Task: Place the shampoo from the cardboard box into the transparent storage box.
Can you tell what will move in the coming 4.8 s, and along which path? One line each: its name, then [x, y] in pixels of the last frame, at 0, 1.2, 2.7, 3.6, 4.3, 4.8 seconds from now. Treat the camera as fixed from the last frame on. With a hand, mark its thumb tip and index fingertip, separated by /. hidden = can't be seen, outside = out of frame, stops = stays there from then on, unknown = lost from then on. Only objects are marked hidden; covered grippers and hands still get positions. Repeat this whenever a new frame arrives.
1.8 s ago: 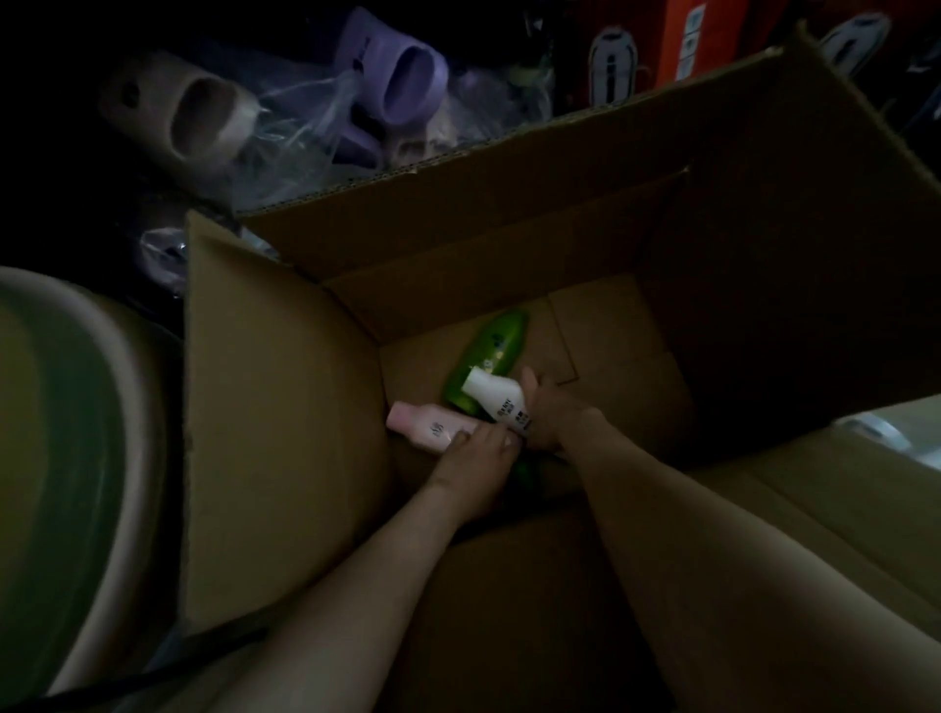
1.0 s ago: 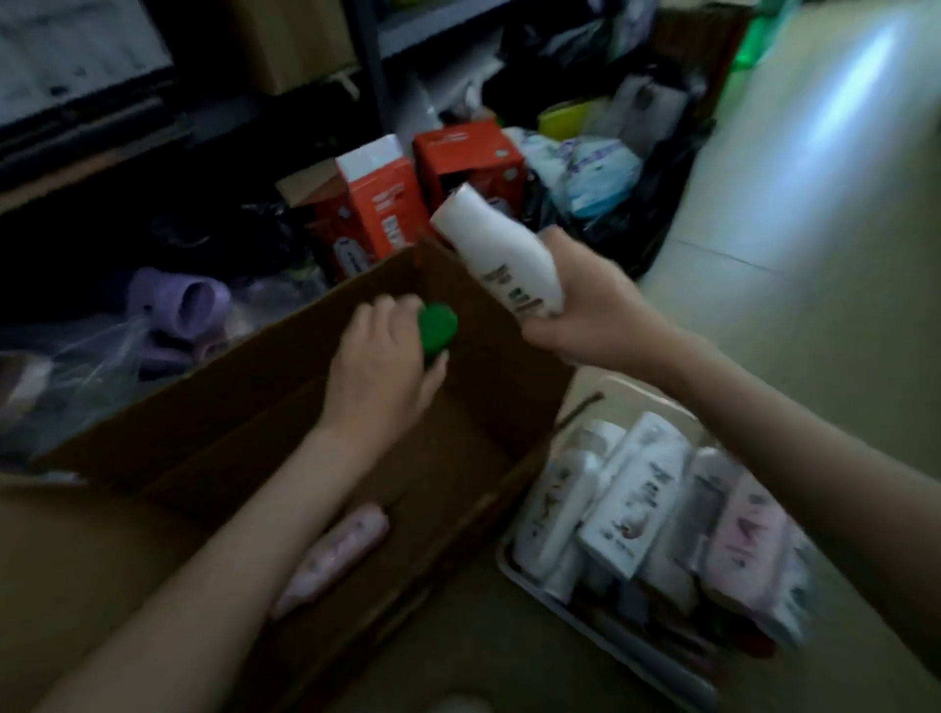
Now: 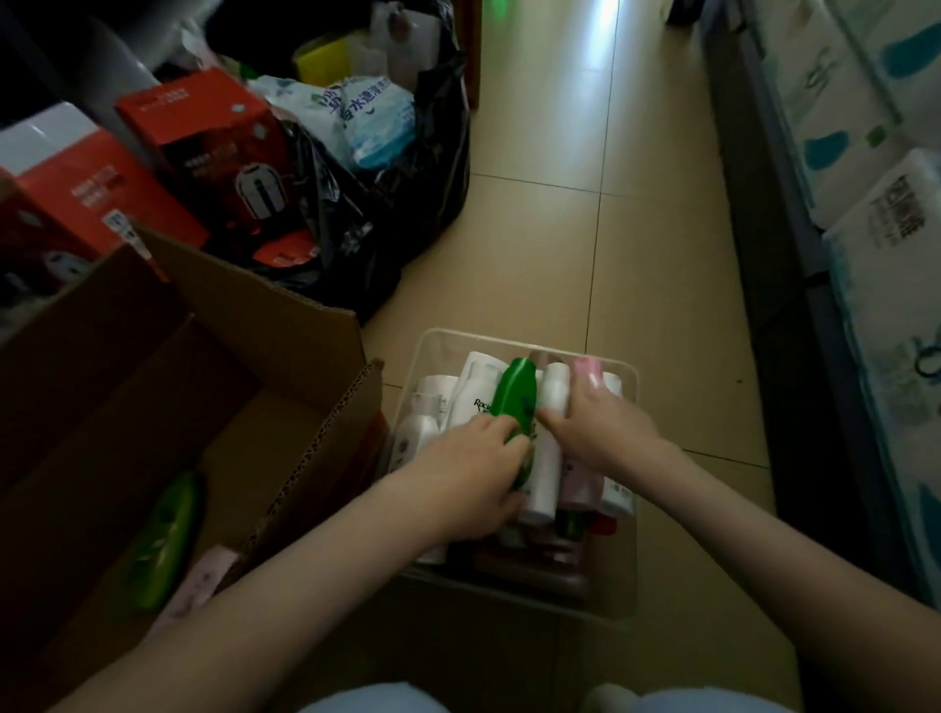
transparent plastic storage box: [515, 482] [515, 482] [515, 482] [515, 468] [535, 479] [593, 440]
dark green shampoo bottle: [515, 409] hidden [507, 420] [507, 420] [533, 421] [608, 323]
olive green shampoo bottle: [165, 544] [206, 539] [535, 513] [554, 563] [597, 586] [697, 648]
white shampoo bottle with aloe label: [545, 444] hidden [549, 429] [549, 429] [577, 430] [665, 341]
white shampoo bottle with coconut label: [475, 400] [475, 400] [475, 400] [475, 400] [497, 438] [555, 335]
pink shampoo bottle: [194, 591] [222, 615] [509, 558] [456, 553] [524, 564] [602, 571]
left hand: [535, 483]/[538, 434] [211, 651]/[177, 615] [525, 582]/[507, 495] [445, 439]/[386, 435] [460, 411]/[424, 447] [489, 342]/[434, 390]
right hand: [538, 400]/[571, 381] [213, 543]/[164, 522] [550, 574]/[550, 490] [630, 480]/[625, 500] [634, 427]/[635, 460] [740, 413]/[749, 457]

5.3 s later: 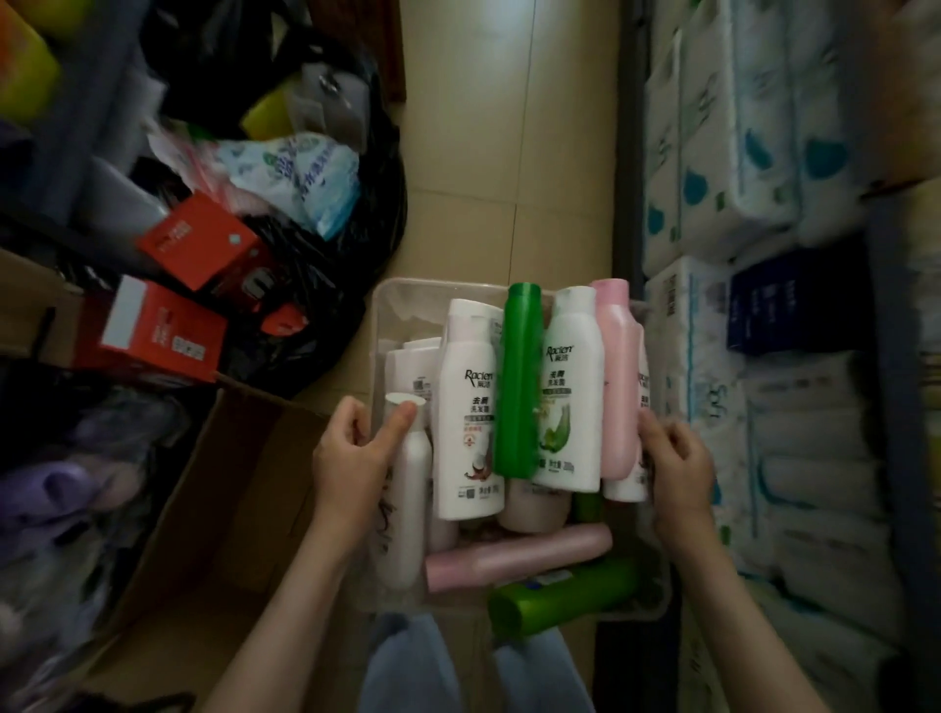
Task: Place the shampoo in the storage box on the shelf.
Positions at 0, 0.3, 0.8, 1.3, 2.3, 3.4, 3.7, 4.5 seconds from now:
transparent plastic storage box: [512, 448] [500, 376] outside outside outside outside stops
dark green shampoo bottle: [519, 381] [508, 172] outside outside outside outside outside outside
olive green shampoo bottle: [566, 595] [598, 603] [641, 81] outside outside outside outside outside
white shampoo bottle with aloe label: [569, 391] [613, 211] outside outside outside outside outside outside
white shampoo bottle with coconut label: [468, 415] [394, 247] outside outside outside outside outside outside
pink shampoo bottle: [518, 559] [510, 565] [569, 1] outside outside outside stops
left hand: [408, 407]/[372, 443] [292, 246]/[225, 327] outside outside outside outside outside outside
right hand: [639, 411]/[648, 447] [715, 287]/[742, 353] outside outside outside outside outside outside

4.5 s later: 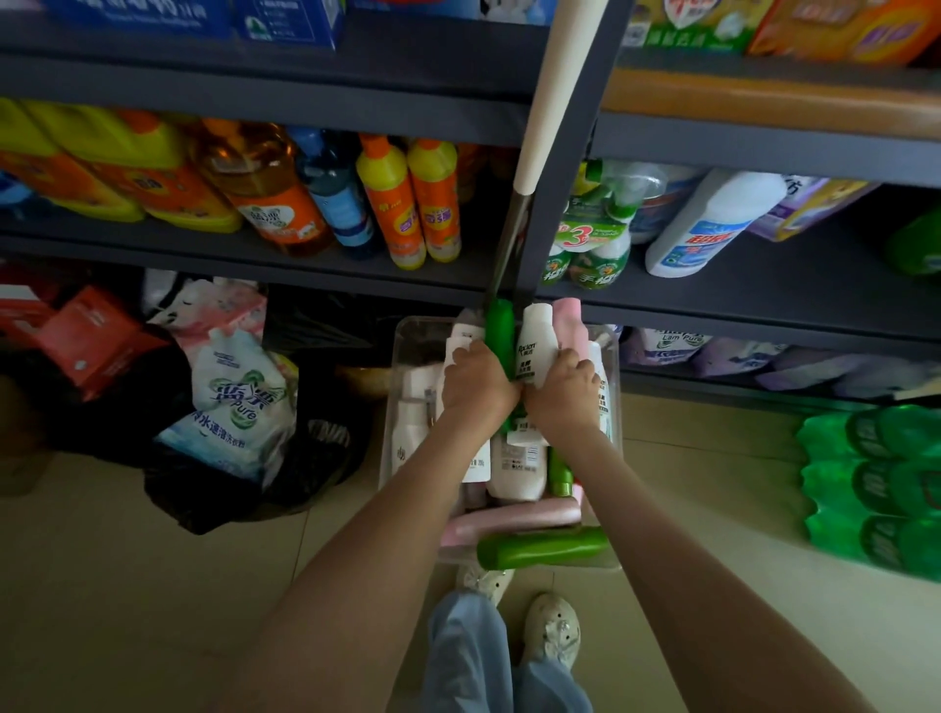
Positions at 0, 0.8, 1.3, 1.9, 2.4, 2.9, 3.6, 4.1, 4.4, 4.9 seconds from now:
dark green shampoo bottle: [500, 350] [559, 390] hidden hidden hidden hidden hidden hidden hidden hidden
left hand: [520, 380]/[477, 349] [565, 421]/[560, 388] unknown
right hand: [531, 380]/[563, 359] [557, 391]/[542, 390] unknown

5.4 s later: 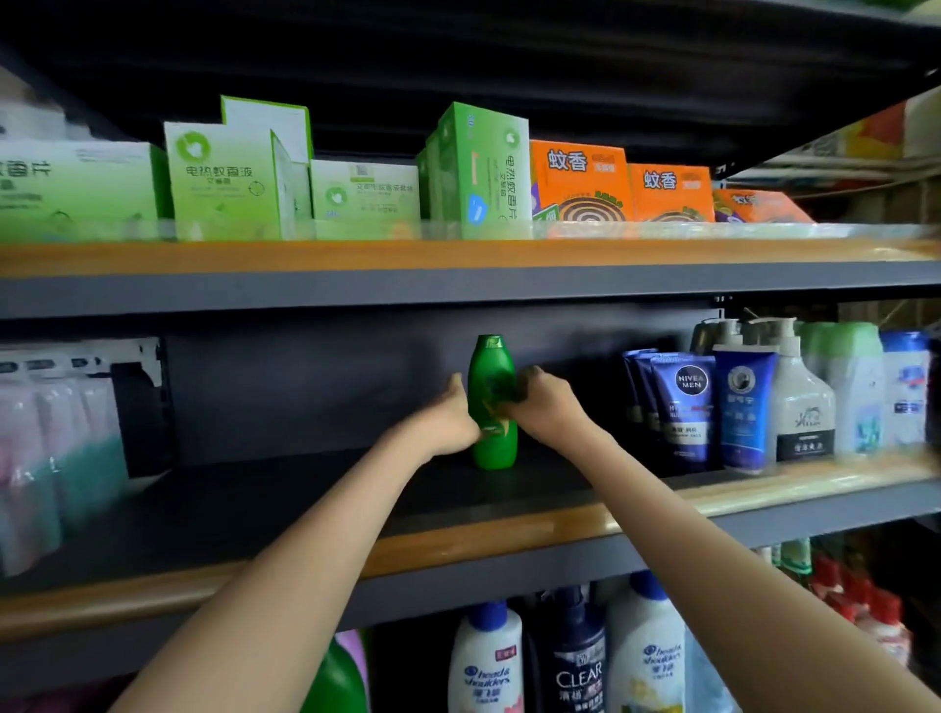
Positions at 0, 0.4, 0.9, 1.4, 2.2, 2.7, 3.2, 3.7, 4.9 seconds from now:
olive green shampoo bottle: hidden hidden hidden hidden outside outside [591, 463] [523, 420] [497, 407]
left hand: [490, 427]/[456, 367] [365, 565]/[365, 509] unknown
right hand: [500, 403]/[518, 398] [386, 585]/[384, 525] outside unknown

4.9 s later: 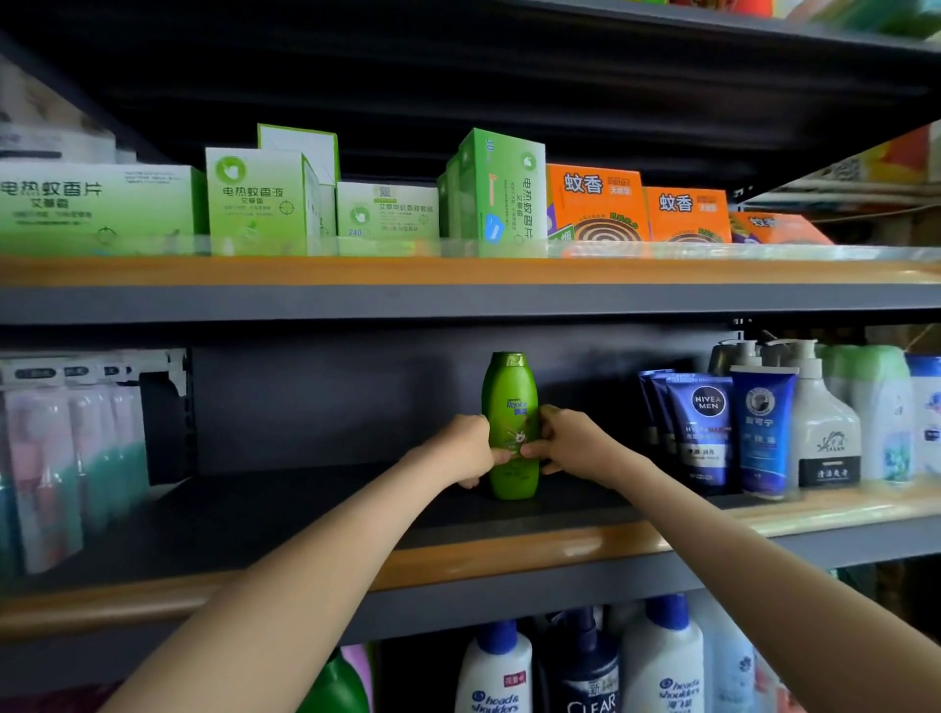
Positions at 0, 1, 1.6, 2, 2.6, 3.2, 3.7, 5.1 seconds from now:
white shampoo bottle with aloe label: outside outside outside outside outside outside [460, 442] [427, 425]
left hand: [511, 453]/[487, 447] outside unknown
right hand: [521, 450]/[530, 433] outside unknown

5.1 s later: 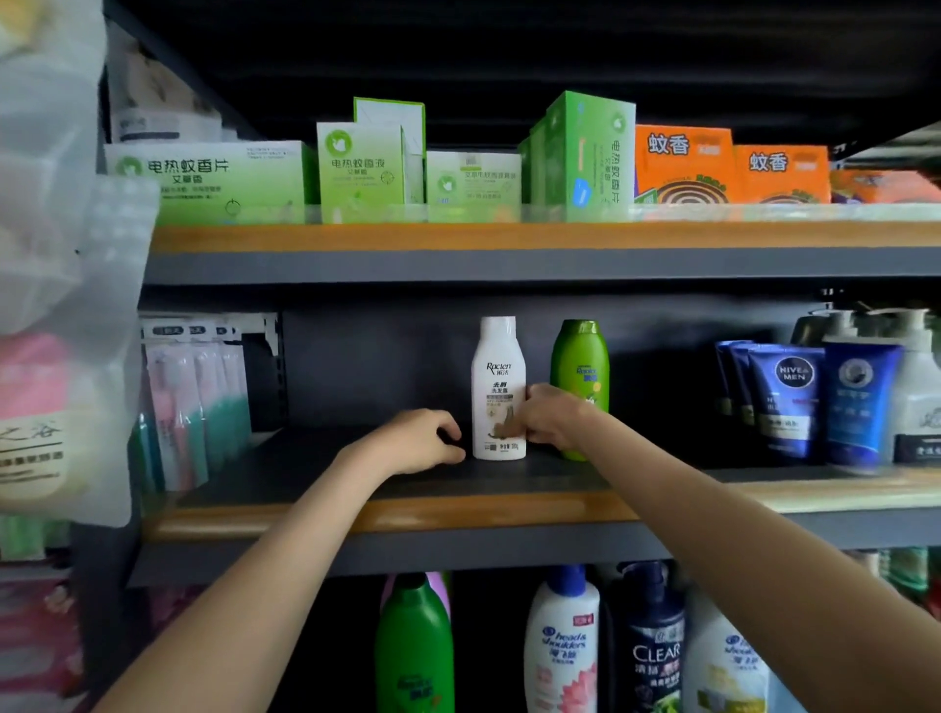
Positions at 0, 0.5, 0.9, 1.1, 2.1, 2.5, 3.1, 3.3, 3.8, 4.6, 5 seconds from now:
white shampoo bottle with coconut label: outside outside outside outside outside outside outside outside [514, 516] [504, 401] [499, 398]
left hand: [468, 453]/[462, 440] [453, 437]/[454, 422] outside outside outside outside outside outside [542, 642]/[508, 534] [516, 456]/[521, 422] [516, 441]/[513, 417]
right hand: [488, 442]/[500, 420] [491, 432]/[502, 401] outside outside outside outside outside outside [621, 559]/[613, 545] [550, 446]/[559, 451] [546, 441]/[552, 446]

